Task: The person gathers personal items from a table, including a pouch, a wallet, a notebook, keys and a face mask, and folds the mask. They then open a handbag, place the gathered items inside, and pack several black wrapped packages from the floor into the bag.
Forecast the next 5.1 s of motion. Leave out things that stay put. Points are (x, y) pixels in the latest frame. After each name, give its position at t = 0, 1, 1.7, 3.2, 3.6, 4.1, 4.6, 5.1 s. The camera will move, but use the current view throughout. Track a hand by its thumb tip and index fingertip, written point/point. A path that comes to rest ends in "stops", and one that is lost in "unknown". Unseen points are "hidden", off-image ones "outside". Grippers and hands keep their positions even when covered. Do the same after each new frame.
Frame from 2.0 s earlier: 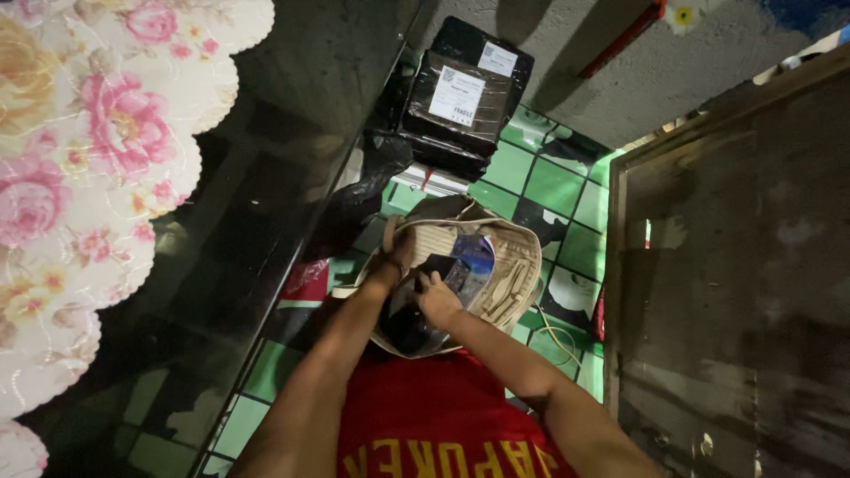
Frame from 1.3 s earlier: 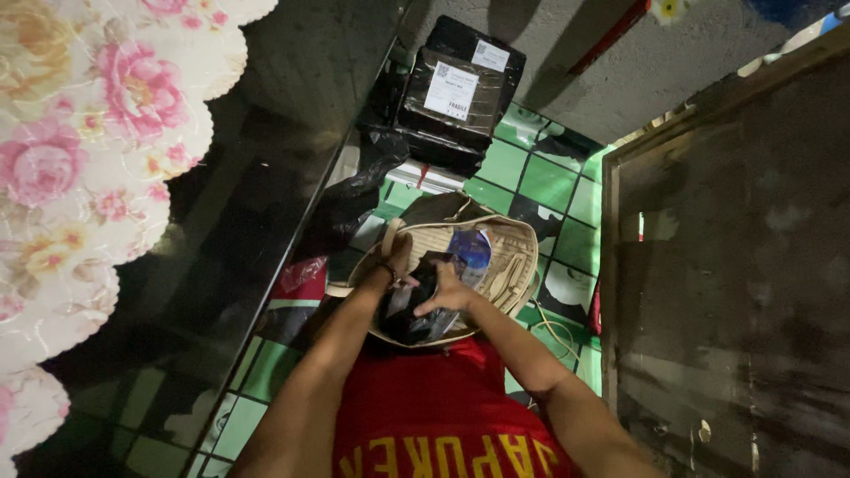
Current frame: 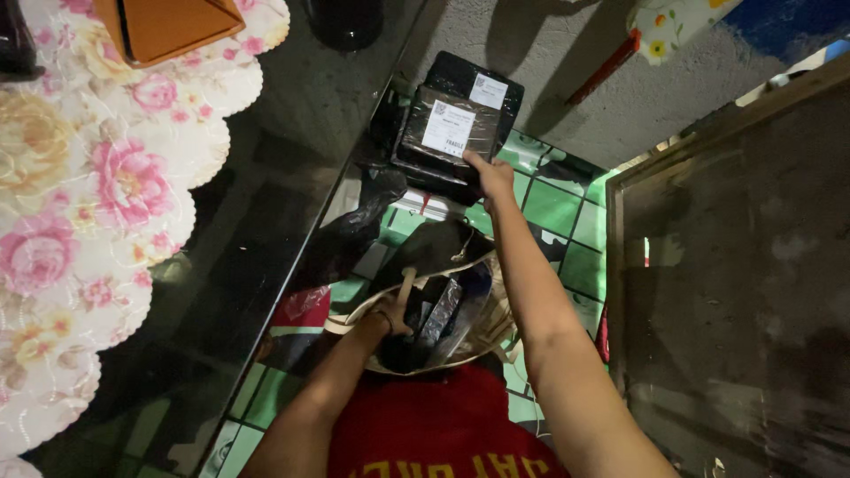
beige-lined handbag: (432, 300) (453, 308) (456, 310) (448, 309) (450, 311) (452, 309) (449, 309) (445, 312)
glossy black labeled package: (452, 130) (450, 291) (463, 266) (463, 281) (466, 281) (471, 281) (475, 282) (479, 282)
small dark labeled package: hidden (446, 159) (446, 159) (433, 154) (477, 287) (452, 283) (454, 275) (456, 276)
left hand: (411, 332)/(406, 272) (413, 264)/(407, 251) (453, 290)/(435, 250) (423, 282)/(429, 272) (422, 262)/(431, 256) (442, 280)/(429, 257) (458, 269)/(434, 244) (449, 278)/(441, 261)
right hand: (467, 152)/(476, 161) (474, 300)/(483, 294) (440, 276)/(480, 262) (456, 194)/(468, 130) (519, 328)/(507, 263) (451, 308)/(460, 267) (484, 295)/(491, 265) (465, 218)/(487, 158)

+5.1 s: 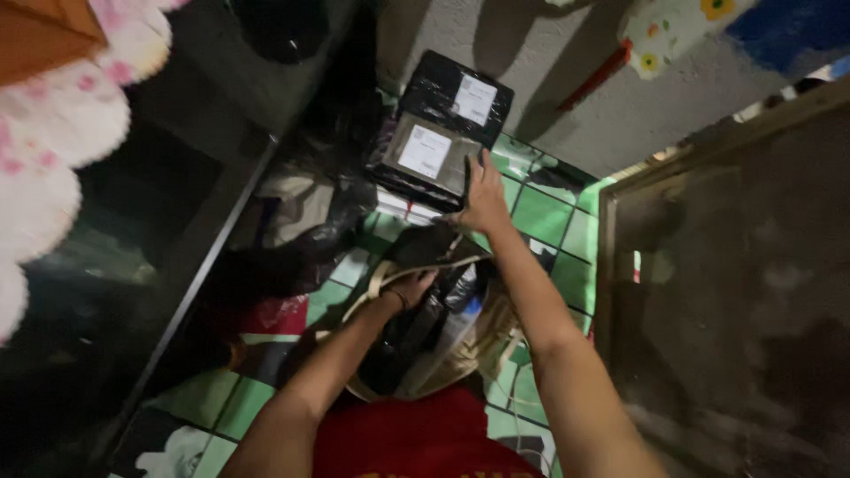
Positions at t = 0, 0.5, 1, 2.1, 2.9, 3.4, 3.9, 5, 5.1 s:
small brownish-black labeled package: (432, 155) (454, 168) (418, 307) (396, 312) (376, 296) (383, 308) (394, 300) stops
left hand: (433, 279)/(426, 261) (410, 269)/(416, 264) (396, 296)/(403, 281) (361, 319)/(365, 257) (343, 322)/(349, 312) (341, 330)/(321, 280) (377, 295)/(366, 277) (344, 276)/(351, 264) (344, 274)/(351, 262)
right hand: (450, 219)/(474, 158) (466, 232)/(497, 177) (435, 349)/(450, 293) (423, 324)/(426, 300) (354, 323)/(373, 271) (383, 318)/(404, 271) (400, 288)/(411, 251) (355, 344)/(355, 320) (356, 350)/(354, 327)

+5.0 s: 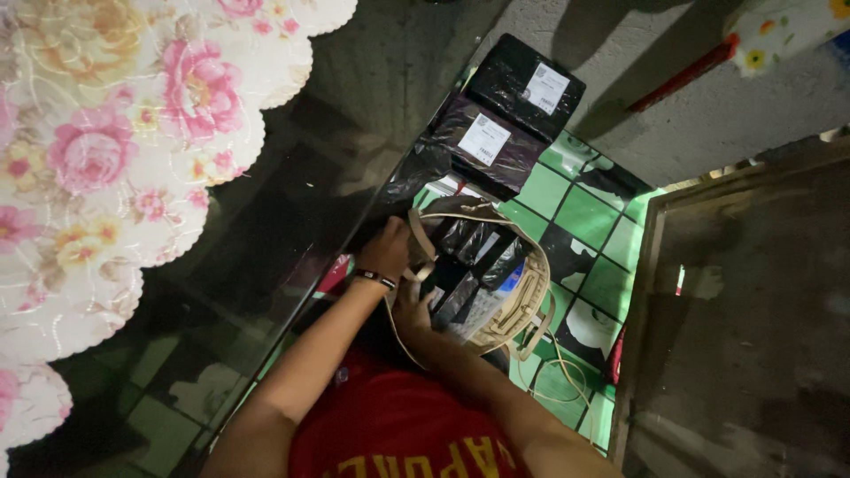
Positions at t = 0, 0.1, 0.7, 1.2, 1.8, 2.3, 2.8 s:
beige-lined handbag: (469, 283) (469, 282) (472, 285) (464, 284) (454, 282) (450, 288) (463, 285)
small black wrapped package: (454, 300) (454, 300) (454, 300) (432, 318) (449, 312) stops
small brownish-black labeled package: (438, 281) (441, 281) (440, 285) (414, 299) stops
large purplish-black wrapped package: (485, 145) (485, 145) (485, 145) (485, 145) (485, 145) (490, 145) (538, 78)
left hand: (401, 239)/(409, 229) (401, 238)/(409, 228) (396, 239)/(400, 228) (396, 257)/(400, 224) (393, 265)/(400, 227) (391, 270)/(399, 232) (389, 278)/(401, 237)
right hand: (394, 313)/(397, 290) (394, 319)/(395, 296) (402, 331)/(398, 314) (428, 301)/(425, 282) (516, 184)/(511, 190) (524, 182)/(515, 176) (573, 120)/(567, 125)

